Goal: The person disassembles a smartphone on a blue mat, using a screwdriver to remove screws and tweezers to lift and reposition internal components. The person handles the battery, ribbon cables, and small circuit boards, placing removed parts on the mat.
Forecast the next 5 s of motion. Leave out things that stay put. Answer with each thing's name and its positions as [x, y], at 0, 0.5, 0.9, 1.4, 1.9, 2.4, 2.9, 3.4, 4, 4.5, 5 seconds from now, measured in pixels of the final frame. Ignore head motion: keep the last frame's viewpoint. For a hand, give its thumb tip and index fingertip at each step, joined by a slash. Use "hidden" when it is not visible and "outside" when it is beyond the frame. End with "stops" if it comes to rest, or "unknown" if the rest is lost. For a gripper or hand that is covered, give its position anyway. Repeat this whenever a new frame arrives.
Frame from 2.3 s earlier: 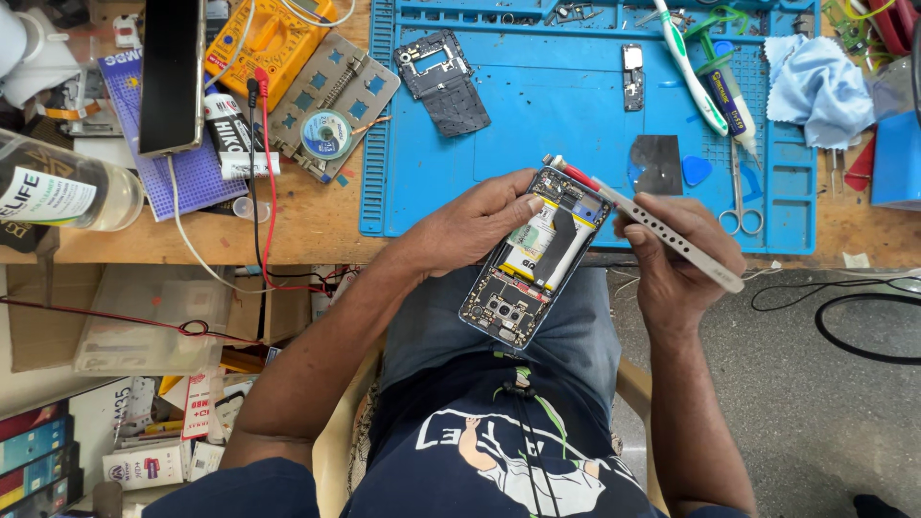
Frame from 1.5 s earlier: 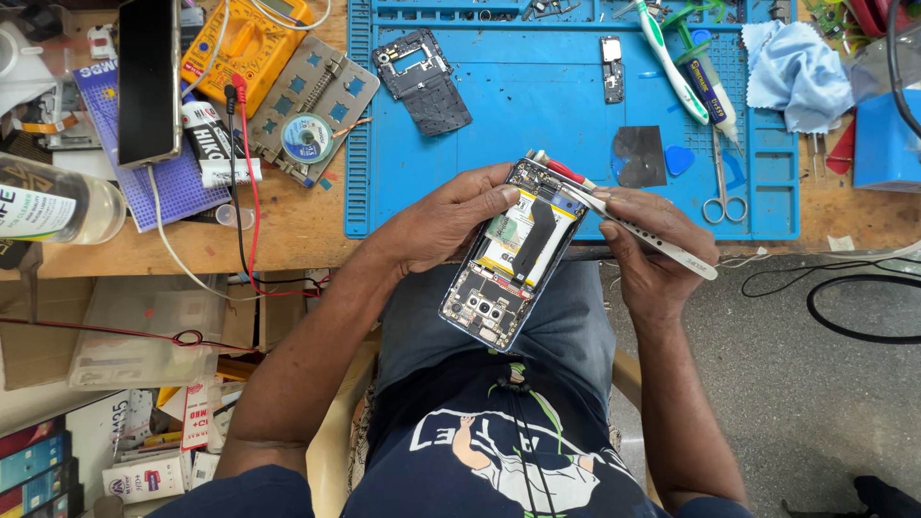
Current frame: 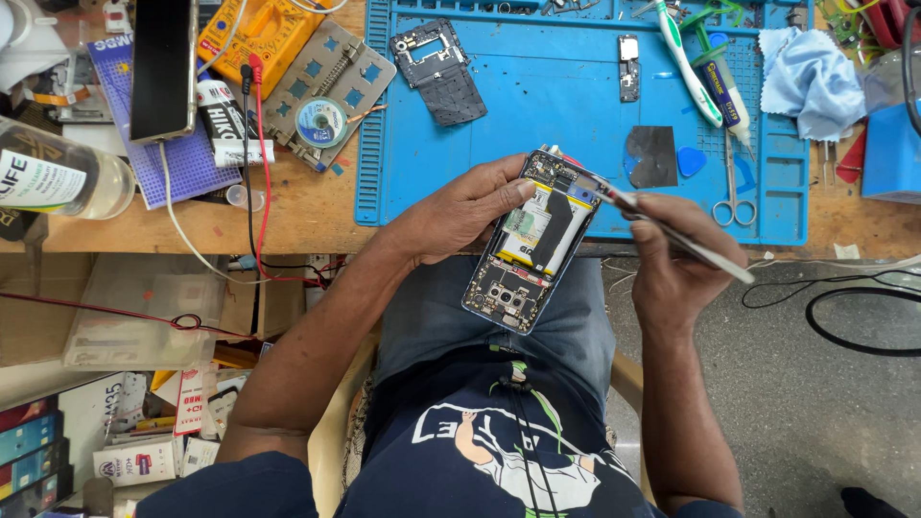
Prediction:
perforated metal tweezers: [676, 235] [621, 239] [613, 237] [585, 245] [570, 243] [566, 242] [662, 217] [652, 211] [647, 211] [655, 221] [613, 230]
right hand: [637, 219]/[649, 202] [574, 226]/[591, 202] [567, 221]/[584, 199] [554, 219]/[564, 201] [544, 224]/[551, 208] [549, 231]/[542, 211] [620, 203]/[636, 182] [613, 204]/[628, 180] [602, 209]/[614, 183] [615, 206]/[629, 187] [568, 213]/[583, 194]

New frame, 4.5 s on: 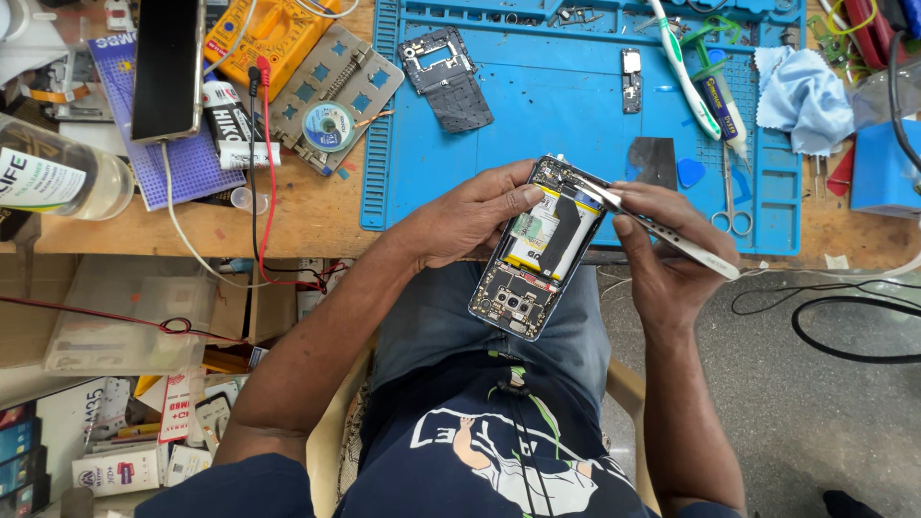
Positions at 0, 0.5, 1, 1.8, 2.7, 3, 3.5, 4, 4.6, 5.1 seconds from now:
opened smartphone: [538, 249] [540, 246] [540, 239] [543, 237] [538, 247] [479, 199] [462, 185] [468, 133] [482, 153] [483, 162]
perforated metal tweezers: [658, 230] [612, 238] [569, 250] [585, 248] [674, 203] [692, 231] [708, 215] [694, 171] stops
left hand: [537, 189]/[566, 187] [537, 187]/[564, 190] [537, 183]/[568, 177] [538, 183]/[569, 177] [557, 191]/[579, 183] [536, 168]/[546, 155] [493, 142]/[513, 138] [407, 57]/[447, 43] [449, 146]/[451, 130] [450, 165]/[447, 139]
right hand: [618, 215]/[632, 197] [572, 221]/[588, 202] [553, 226]/[555, 204] [559, 226]/[567, 201] [632, 190]/[646, 165] [647, 206]/[661, 182] [632, 191]/[640, 164] [676, 140]/[705, 145] [714, 110]/[723, 91] outside

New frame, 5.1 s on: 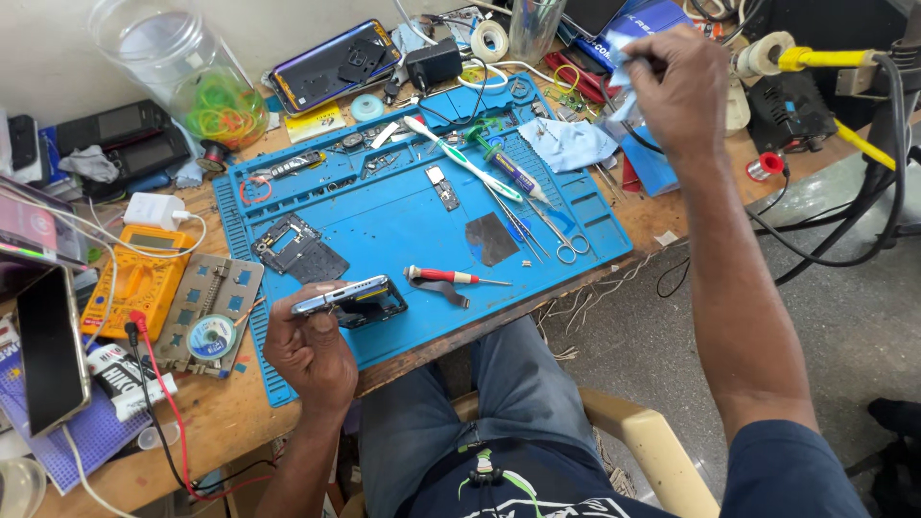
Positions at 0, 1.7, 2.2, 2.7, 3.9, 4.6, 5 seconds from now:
opened smartphone: [354, 301] [388, 295] [393, 302] [386, 333] [407, 349] [404, 326] [384, 275]
left hand: [324, 318]/[317, 297] [366, 292]/[369, 277] [378, 298]/[374, 285] [365, 342]/[364, 326] [390, 354]/[381, 341] [383, 334]/[377, 316] [359, 280]/[362, 259]

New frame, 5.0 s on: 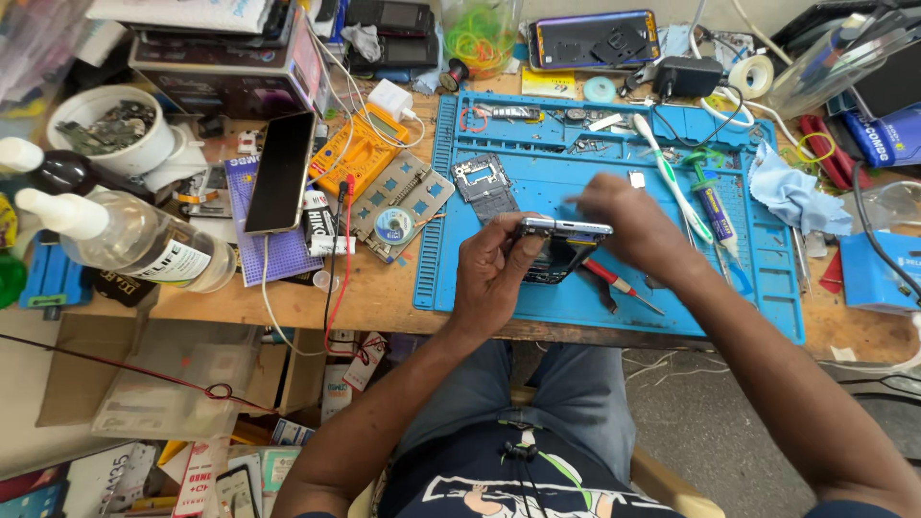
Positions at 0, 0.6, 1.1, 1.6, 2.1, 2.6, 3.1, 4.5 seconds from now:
opened smartphone: [560, 248] [553, 237] [554, 234] [560, 233] [556, 237] [557, 238] [559, 234] [498, 247]
left hand: [539, 241]/[545, 224] [534, 222]/[543, 205] [538, 211]/[545, 197] [541, 215]/[547, 197] [545, 217]/[548, 203] [544, 219]/[548, 201] [544, 215]/[548, 196] [550, 231]/[556, 209]
right hand: [590, 206]/[566, 194] [628, 224]/[601, 216] [647, 181]/[644, 171] [568, 165]/[570, 154] [549, 179]/[550, 167] [551, 191]/[550, 180] [620, 139]/[616, 130] [588, 220]/[573, 207]

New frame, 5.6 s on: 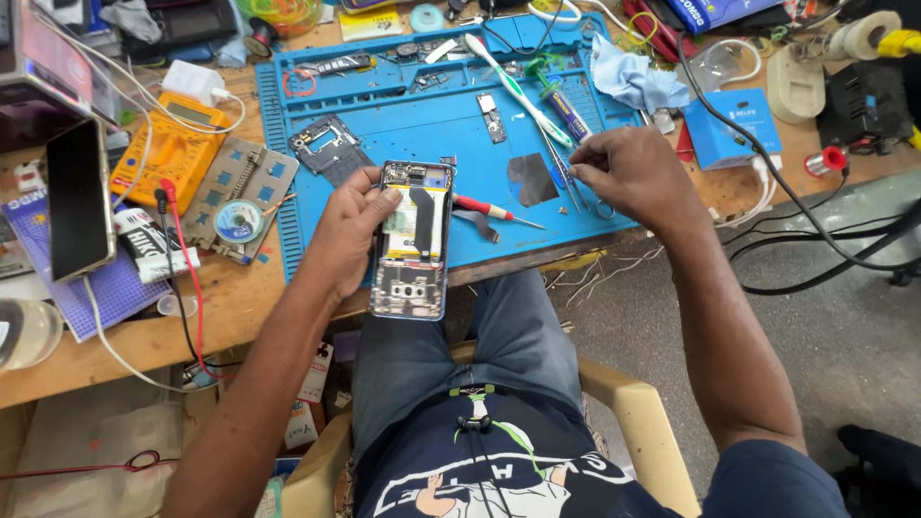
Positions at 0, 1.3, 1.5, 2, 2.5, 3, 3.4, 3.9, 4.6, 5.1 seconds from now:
opened smartphone: [412, 240] [433, 253] [432, 254] [431, 254] [432, 254] [436, 249] [438, 249] [435, 254] stops
perforated metal tweezers: [561, 170] [492, 184] [494, 182] [495, 173] [430, 183] [456, 188] [533, 155] [556, 169] [571, 158] [575, 157]
small dark circuit board: hidden [422, 184] [422, 185] [421, 188] [422, 185] [434, 184] [494, 150] [512, 156] [523, 152] [525, 154]
left hand: [397, 190]/[403, 175] [419, 204]/[425, 178] [419, 205]/[426, 177] [413, 203]/[421, 171] [415, 200]/[421, 173] [417, 206]/[427, 169] [412, 208]/[424, 171] [409, 219]/[420, 176] [418, 220]/[420, 178] [419, 224]/[420, 180]
right hand: [573, 169]/[578, 156] [461, 195]/[468, 178] [462, 192]/[469, 177] [473, 180]/[480, 167] [437, 203]/[434, 174] [443, 181]/[456, 183] [503, 154]/[506, 149] [519, 163]/[524, 159] [531, 156]/[536, 159] [533, 158]/[538, 161]

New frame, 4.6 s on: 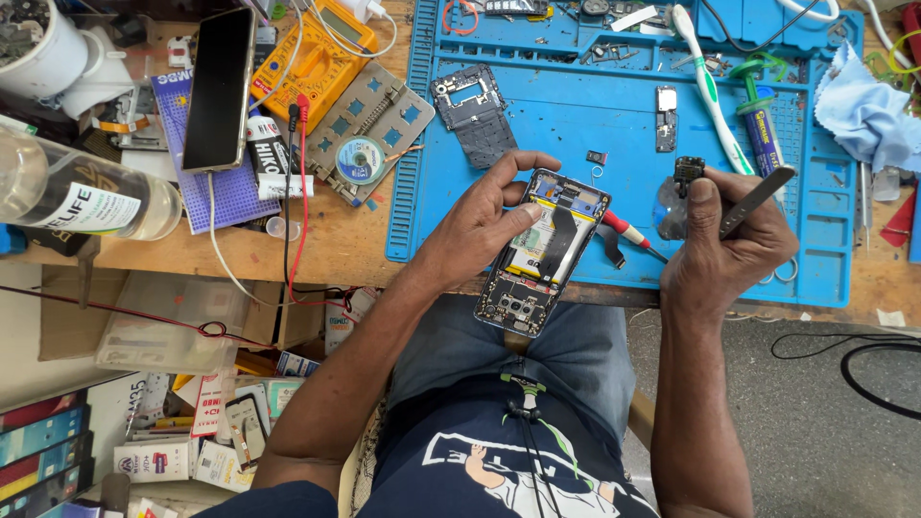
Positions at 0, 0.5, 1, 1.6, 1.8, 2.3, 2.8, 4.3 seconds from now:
perforated metal tweezers: [753, 201] [756, 200] [755, 202] [751, 204] [751, 204] [745, 198] [745, 188] [735, 185]
right hand: [698, 180]/[698, 183] [699, 183]/[698, 185] [697, 184]/[699, 185] [694, 188]/[694, 189] [695, 184]/[692, 189] [691, 181]/[690, 185] [690, 174]/[696, 172] [680, 177]/[686, 171]

